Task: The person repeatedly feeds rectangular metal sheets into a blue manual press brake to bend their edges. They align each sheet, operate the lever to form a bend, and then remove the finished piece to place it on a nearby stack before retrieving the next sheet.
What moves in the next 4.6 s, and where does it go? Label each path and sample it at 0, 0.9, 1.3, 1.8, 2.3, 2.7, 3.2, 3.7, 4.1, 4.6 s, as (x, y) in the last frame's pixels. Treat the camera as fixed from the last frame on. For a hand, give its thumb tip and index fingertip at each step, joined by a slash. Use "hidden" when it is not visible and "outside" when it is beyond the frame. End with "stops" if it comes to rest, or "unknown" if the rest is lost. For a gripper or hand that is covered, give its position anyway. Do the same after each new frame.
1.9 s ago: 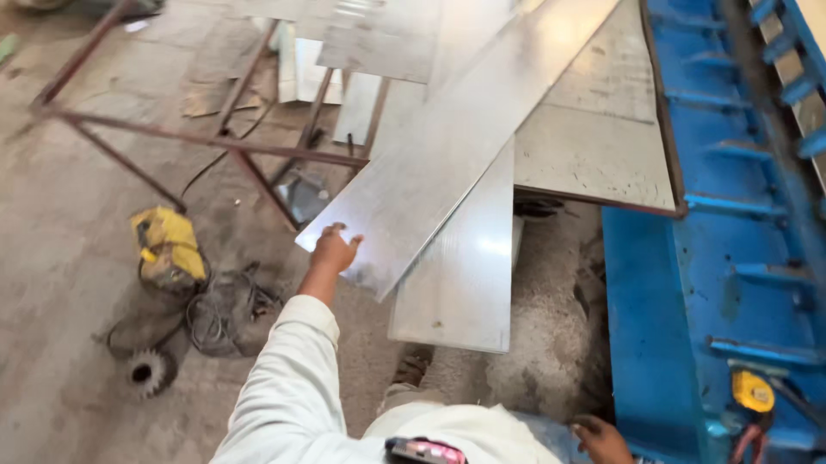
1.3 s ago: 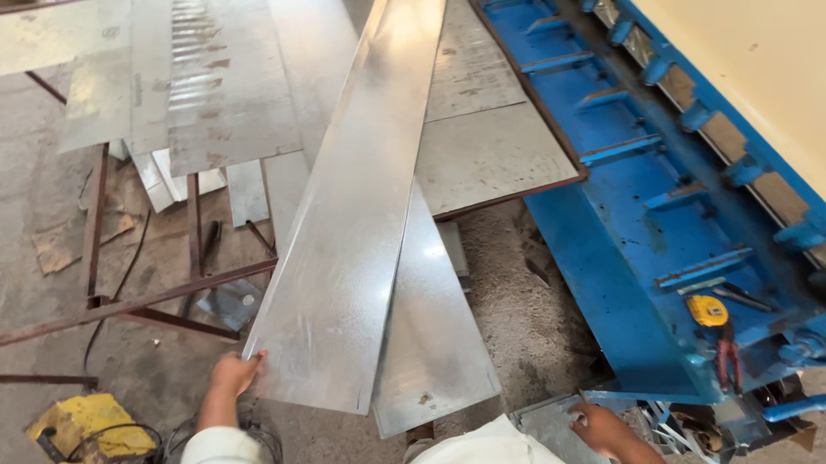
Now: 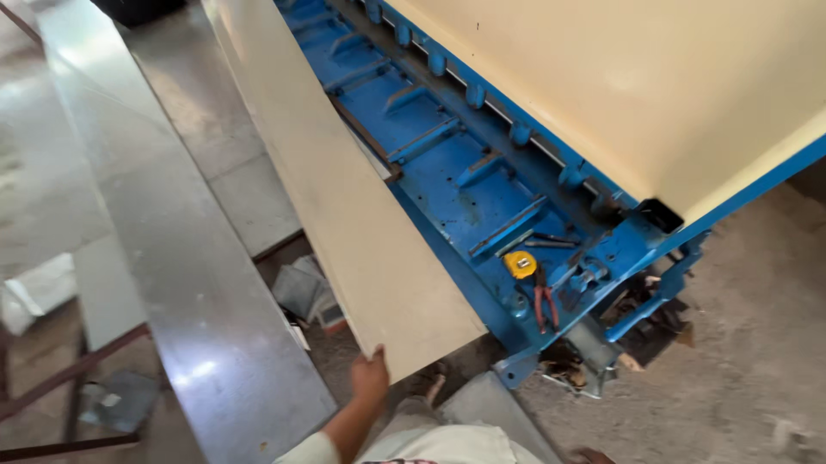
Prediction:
long galvanized metal sheet: (338, 200) (394, 138) (398, 143) (416, 144) (432, 142) (451, 141) (464, 148) stops
left hand: (378, 342)/(377, 346) (463, 274)/(462, 284) (477, 277)/(473, 286) (484, 276)/(474, 287) (505, 260)/(501, 270) (519, 250)/(512, 253) (529, 248)/(527, 255) (516, 255)/(509, 263) (518, 253)/(514, 263) (512, 253)/(505, 262)
right hand: (555, 430)/(556, 429) (554, 342)/(554, 340) (567, 229)/(574, 226) (571, 232)/(575, 234) (572, 228)/(575, 231) stops

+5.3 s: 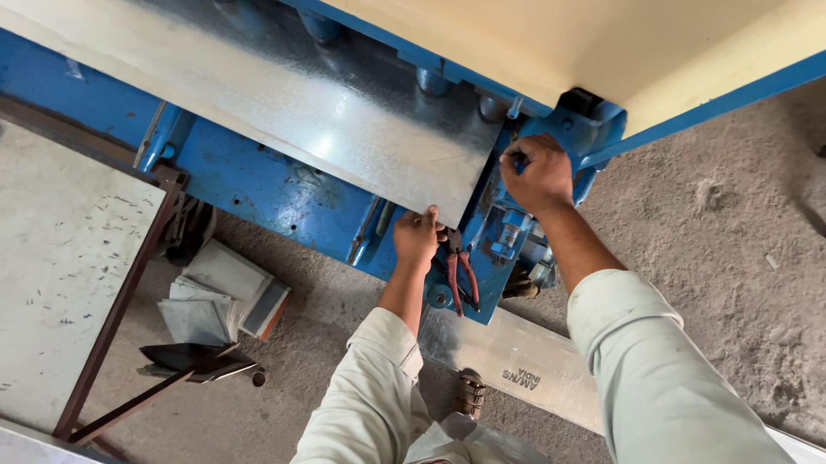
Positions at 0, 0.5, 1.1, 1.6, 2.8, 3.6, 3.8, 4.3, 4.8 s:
long galvanized metal sheet: (265, 90) (267, 90) (268, 93) (286, 95) (327, 111) (362, 118) stops
left hand: (435, 205)/(435, 220) (439, 207)/(435, 223) (438, 207)/(434, 225) (438, 206)/(438, 223) (456, 218)/(460, 226) (451, 202)/(456, 204) (451, 205)/(457, 210) stops

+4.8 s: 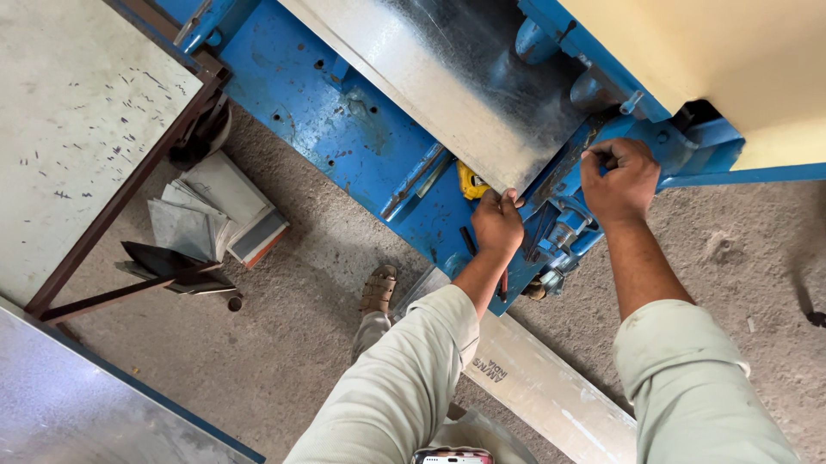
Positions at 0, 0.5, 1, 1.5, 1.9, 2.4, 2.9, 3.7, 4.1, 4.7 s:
long galvanized metal sheet: (441, 72) (441, 73) (440, 74) (441, 72) (436, 73) (424, 63) (400, 46) (375, 23) (265, 60) (256, 227)
left hand: (511, 188)/(512, 198) (512, 188)/(513, 199) (512, 188)/(512, 199) (512, 189)/(511, 201) (512, 189)/(510, 203) (513, 190)/(510, 203) (513, 191)/(511, 187) (513, 193)/(513, 195) (450, 274)/(451, 281) (453, 441)/(458, 434)
right hand: (589, 152)/(591, 157) (591, 152)/(593, 157) (589, 154)/(592, 159) (591, 153)/(593, 158) (589, 152)/(592, 157) (592, 151)/(595, 156) (590, 157)/(595, 161) (587, 157)/(592, 159) (603, 173)/(613, 173) (513, 426)/(487, 414)

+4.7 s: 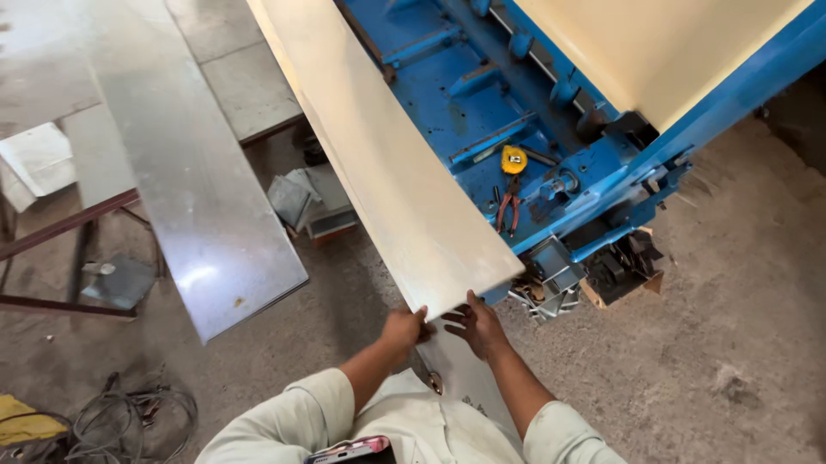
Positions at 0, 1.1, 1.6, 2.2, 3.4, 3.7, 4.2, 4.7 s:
long galvanized metal sheet: (374, 148) (474, 445) outside outside outside (490, 345) stops
left hand: (425, 307)/(429, 313) outside outside outside unknown
right hand: (471, 293)/(455, 297) outside outside outside unknown

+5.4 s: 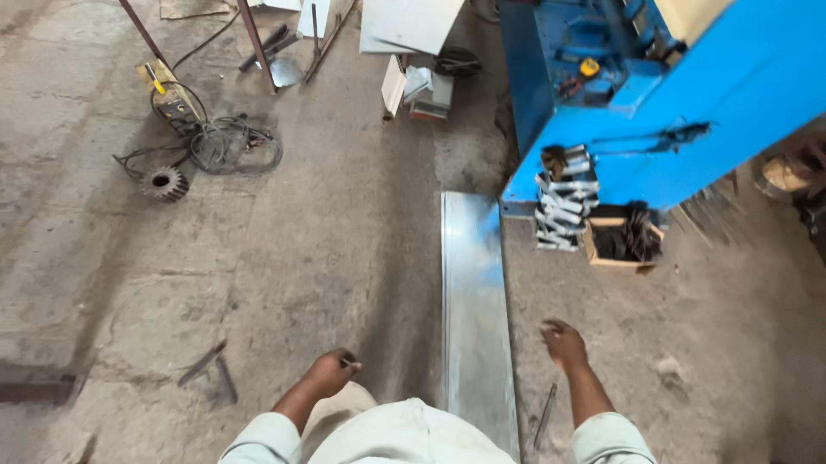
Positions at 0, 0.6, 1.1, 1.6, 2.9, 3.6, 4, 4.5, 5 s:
long galvanized metal sheet with corner stain: (419, 23) (419, 23) (419, 23) outside outside outside outside (557, 5) (560, 8)
left hand: (359, 366)/(352, 360) (332, 207)/(327, 207) (370, 99)/(367, 104) (362, 67)/(346, 66) (461, 17)/(453, 28) (502, 86)/(494, 98) (527, 84)/(526, 91) (545, 91)/(541, 102) (547, 91)/(543, 99)
right hand: (537, 323)/(538, 314) (496, 267)/(501, 264) (511, 179)/(516, 181) (487, 101)/(488, 108) (493, 183)/(494, 188) (502, 171)/(505, 177) (527, 132)/(531, 139) (577, 79)/(579, 84) (592, 69)/(593, 73)

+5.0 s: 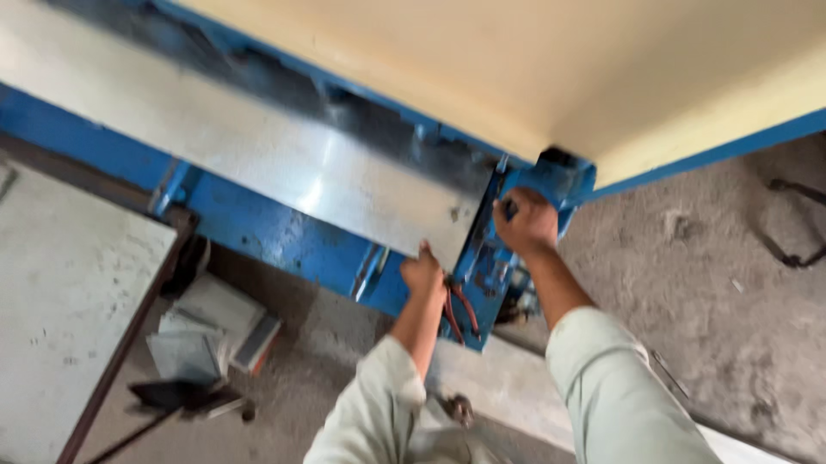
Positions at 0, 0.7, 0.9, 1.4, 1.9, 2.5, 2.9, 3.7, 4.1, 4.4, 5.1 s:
long galvanized metal sheet with corner stain: (252, 129) (257, 137) (245, 139) (245, 136) (244, 135) (317, 155) (308, 153) (328, 184) (294, 163) (262, 142) (240, 139)
left hand: (427, 243)/(434, 252) (432, 236)/(436, 241) (429, 243)/(434, 256) (436, 246)/(441, 259) (460, 250)/(462, 258) (445, 255)/(448, 262) (448, 257)/(449, 265) (457, 249)/(462, 254) (459, 246)/(462, 259) stops

